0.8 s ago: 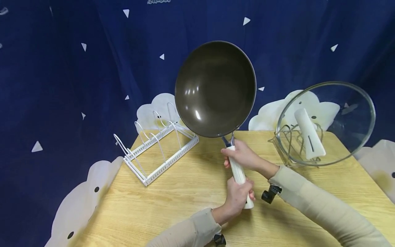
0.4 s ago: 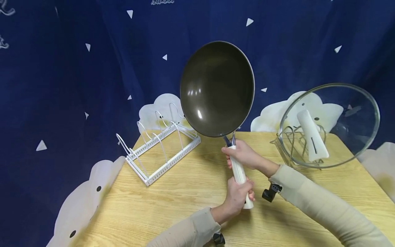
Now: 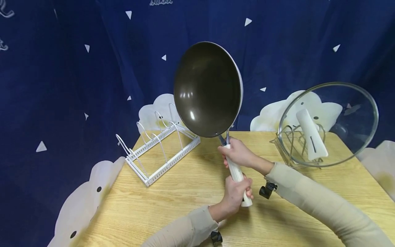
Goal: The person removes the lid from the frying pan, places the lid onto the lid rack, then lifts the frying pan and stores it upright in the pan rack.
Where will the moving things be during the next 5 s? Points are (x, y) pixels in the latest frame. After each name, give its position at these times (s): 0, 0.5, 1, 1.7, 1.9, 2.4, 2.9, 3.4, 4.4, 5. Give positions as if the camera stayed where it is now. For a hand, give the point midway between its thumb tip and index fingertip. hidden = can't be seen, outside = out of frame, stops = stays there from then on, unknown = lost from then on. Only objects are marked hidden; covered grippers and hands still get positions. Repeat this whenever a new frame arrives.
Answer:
white frying pan with dark interior: (209, 93) (201, 93) (193, 97) (184, 103) (181, 106) (177, 113) (176, 116) (175, 119) (172, 119) (171, 120)
left hand: (251, 181) (247, 178) (243, 179) (238, 176) (238, 175) (236, 175) (233, 175) (231, 174) (226, 170) (224, 167)
right hand: (222, 150) (217, 147) (212, 149) (207, 149) (206, 150) (204, 152) (203, 154) (201, 154) (197, 151) (195, 149)

